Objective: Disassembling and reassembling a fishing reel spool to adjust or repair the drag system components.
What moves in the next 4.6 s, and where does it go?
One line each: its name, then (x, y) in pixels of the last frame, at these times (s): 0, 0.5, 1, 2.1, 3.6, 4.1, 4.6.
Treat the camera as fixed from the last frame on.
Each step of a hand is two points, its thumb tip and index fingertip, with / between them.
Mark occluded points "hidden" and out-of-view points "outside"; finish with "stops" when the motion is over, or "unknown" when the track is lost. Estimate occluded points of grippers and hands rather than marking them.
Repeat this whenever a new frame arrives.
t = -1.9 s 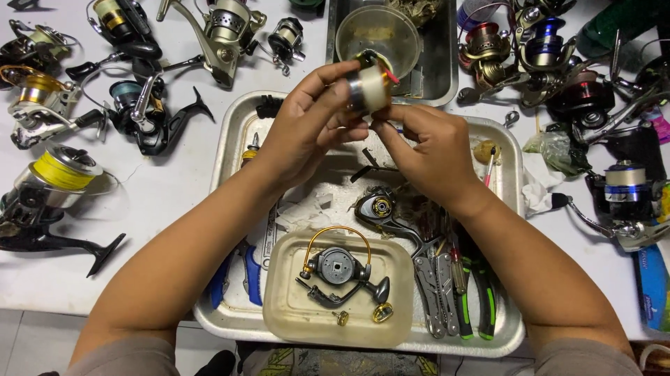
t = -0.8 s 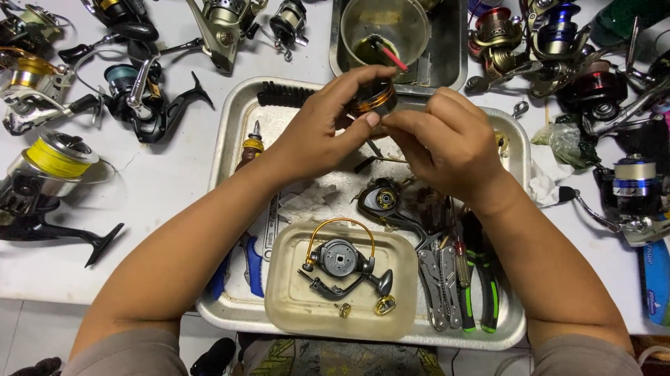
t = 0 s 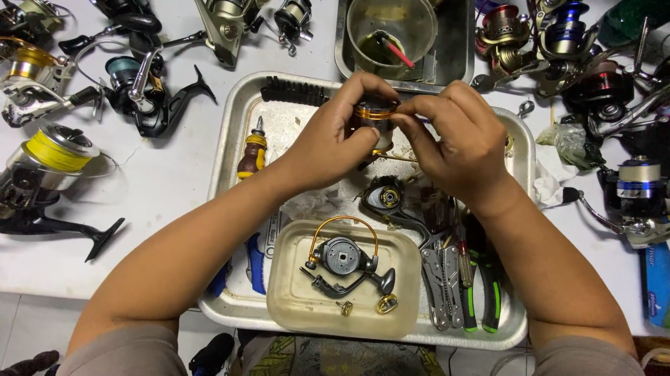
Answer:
gold-rimmed reel spool with white line: (374, 123) (368, 125) (366, 129) (360, 120) (226, 69) (250, 54) (296, 1)
blue-handled cutting pliers: (242, 259) (242, 259) (242, 259) (242, 259) (242, 259) (247, 268) (298, 199)
left hand: (377, 129)/(394, 101) (368, 134)/(378, 92) (367, 133)/(379, 96) (359, 109)/(362, 80) (230, 39)/(217, 48) (242, 39)/(234, 23) outside
right hand: (395, 113)/(404, 111) (389, 126)/(398, 126) (383, 136)/(393, 130) (383, 146)/(378, 141) (259, 284)/(236, 258) (249, 234)/(241, 246) (305, 195)/(275, 174)

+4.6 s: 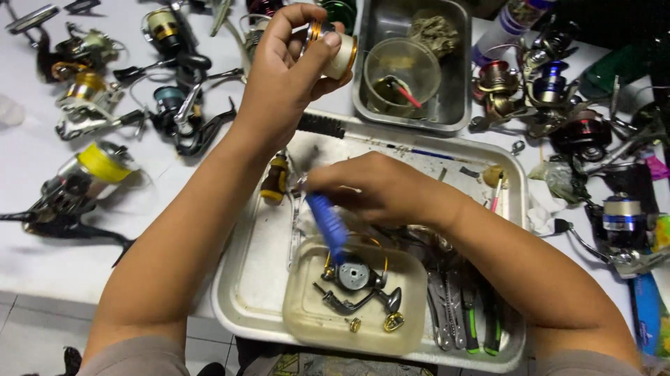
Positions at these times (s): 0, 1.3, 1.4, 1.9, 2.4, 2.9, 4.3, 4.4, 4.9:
gold-rimmed reel spool with white line: (332, 54) (376, 88) (379, 93) (386, 120) (385, 121) (387, 119) (400, 142) stops
blue-handled cutting pliers: (322, 214) (469, 83) (471, 86) (462, 98) (455, 101) (448, 99) (431, 125) stops
left hand: (334, 38)/(324, 18) (384, 75)/(381, 72) (386, 76)/(386, 77) (397, 84)/(404, 94) (391, 82)/(402, 91) (389, 77)/(403, 83) (408, 99)/(424, 103) (410, 100)/(426, 104) (413, 103)/(428, 107)
right hand: (329, 211)/(304, 191) (463, 105)/(450, 59) (489, 93)/(453, 62) (478, 94)/(461, 96) (463, 100)/(451, 109) (439, 122)/(452, 120) (425, 144)/(439, 135) (428, 143)/(442, 136) (428, 143)/(445, 135)

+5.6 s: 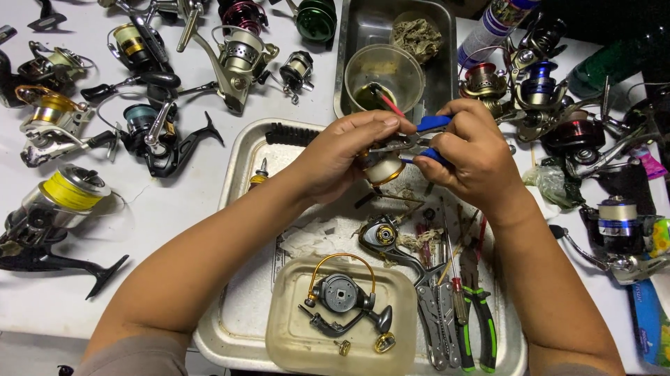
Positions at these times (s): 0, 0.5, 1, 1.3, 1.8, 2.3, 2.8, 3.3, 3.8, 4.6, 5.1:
gold-rimmed reel spool with white line: (382, 165) (383, 170) (385, 174) (386, 176) (385, 177) (378, 174) (380, 173) (374, 176) (370, 174) (371, 173) (364, 166)
blue-handled cutting pliers: (416, 141) (416, 145) (419, 148) (421, 151) (420, 154) (413, 161) (414, 156) (413, 163) (409, 163) (409, 162) (405, 157)
left hand: (393, 120)/(411, 123) (399, 126)/(414, 129) (404, 131)/(418, 133) (405, 132)/(418, 136) (403, 128)/(413, 135) (394, 127)/(401, 137) (393, 125)/(402, 135) (387, 127)/(393, 139) (385, 126)/(391, 136) (386, 125)/(393, 131) (386, 117)/(397, 122)
right hand: (418, 156)/(435, 149) (415, 163)/(435, 150) (413, 166)/(434, 149) (420, 170)/(441, 156) (419, 172)/(432, 145) (420, 158)/(405, 138) (419, 150)/(399, 138) (420, 174)/(387, 137) (410, 174)/(383, 135) (412, 170)/(393, 135) (410, 173)/(393, 139)

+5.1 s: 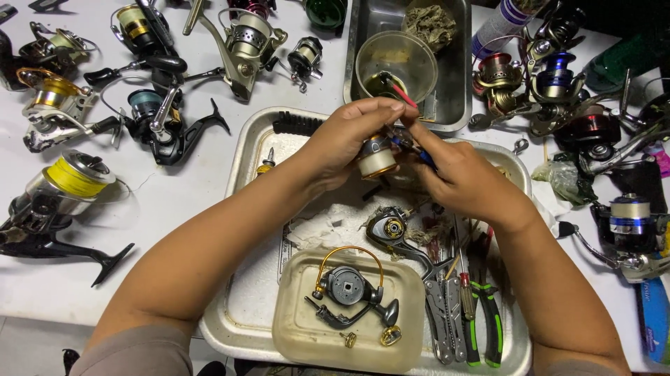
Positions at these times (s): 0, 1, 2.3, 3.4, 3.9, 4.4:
gold-rimmed reel spool with white line: (375, 158) (368, 169) (373, 175) (377, 171) (375, 166) (370, 171)
left hand: (399, 107)/(410, 113) (410, 118)/(419, 121) (422, 130)/(430, 136) (407, 114)/(408, 135) (404, 107)/(404, 133) (402, 108)/(403, 132)
right hand: (422, 165)/(405, 130) (421, 157)/(408, 140) (419, 163)/(410, 153) (416, 166)/(407, 146) (420, 167)/(405, 143) (421, 164)/(403, 135)

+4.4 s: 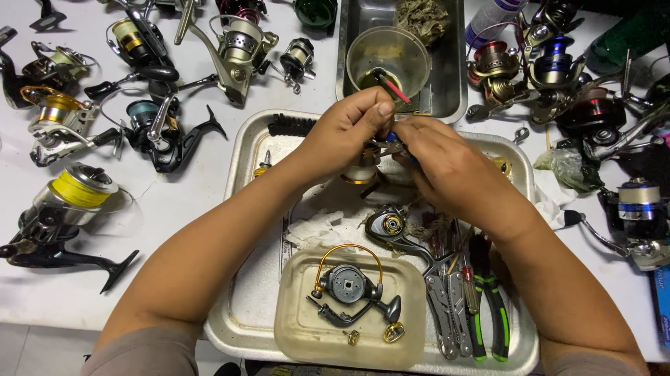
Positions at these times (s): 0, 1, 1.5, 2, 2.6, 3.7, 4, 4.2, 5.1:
blue-handled cutting pliers: (399, 146) (404, 146) (404, 144) (409, 132) (409, 132) (404, 134) stops
left hand: (389, 102)/(393, 127) (397, 118)/(395, 135) (395, 111)/(399, 123) (394, 112)/(408, 126) (397, 108)/(413, 122) (392, 103)/(402, 119) (392, 103)/(396, 127) (391, 102)/(396, 125) (395, 107)/(408, 122)
right hand: (414, 158)/(393, 130) (408, 160)/(395, 124) (412, 161)/(397, 112) (420, 146)/(405, 96) (426, 143)/(412, 96) (407, 154)/(396, 111) (411, 154)/(400, 107) stops

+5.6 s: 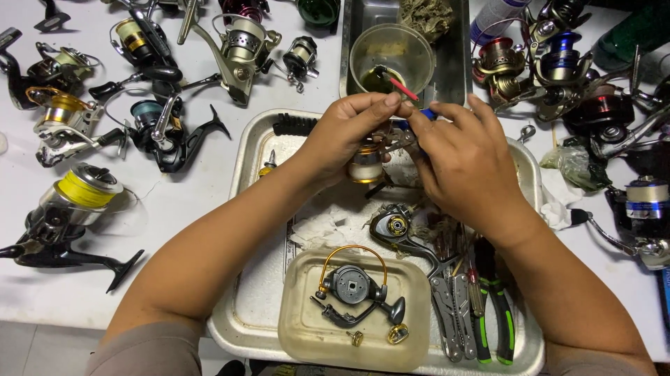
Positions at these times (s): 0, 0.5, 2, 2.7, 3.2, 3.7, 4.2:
blue-handled cutting pliers: (410, 134) (410, 137) (408, 139) (408, 140) (407, 143) (408, 151) (411, 151)
left hand: (396, 100)/(410, 110) (403, 111)/(420, 119) (402, 110)/(419, 116) (404, 112)/(423, 118) (396, 100)/(409, 113) (390, 94)/(403, 111) (392, 97)/(389, 126)
right hand: (421, 150)/(409, 111) (417, 148)/(410, 125) (417, 158)/(411, 127) (416, 151)/(416, 142) (413, 154)/(400, 113) (419, 141)/(409, 128) (429, 150)/(410, 131)

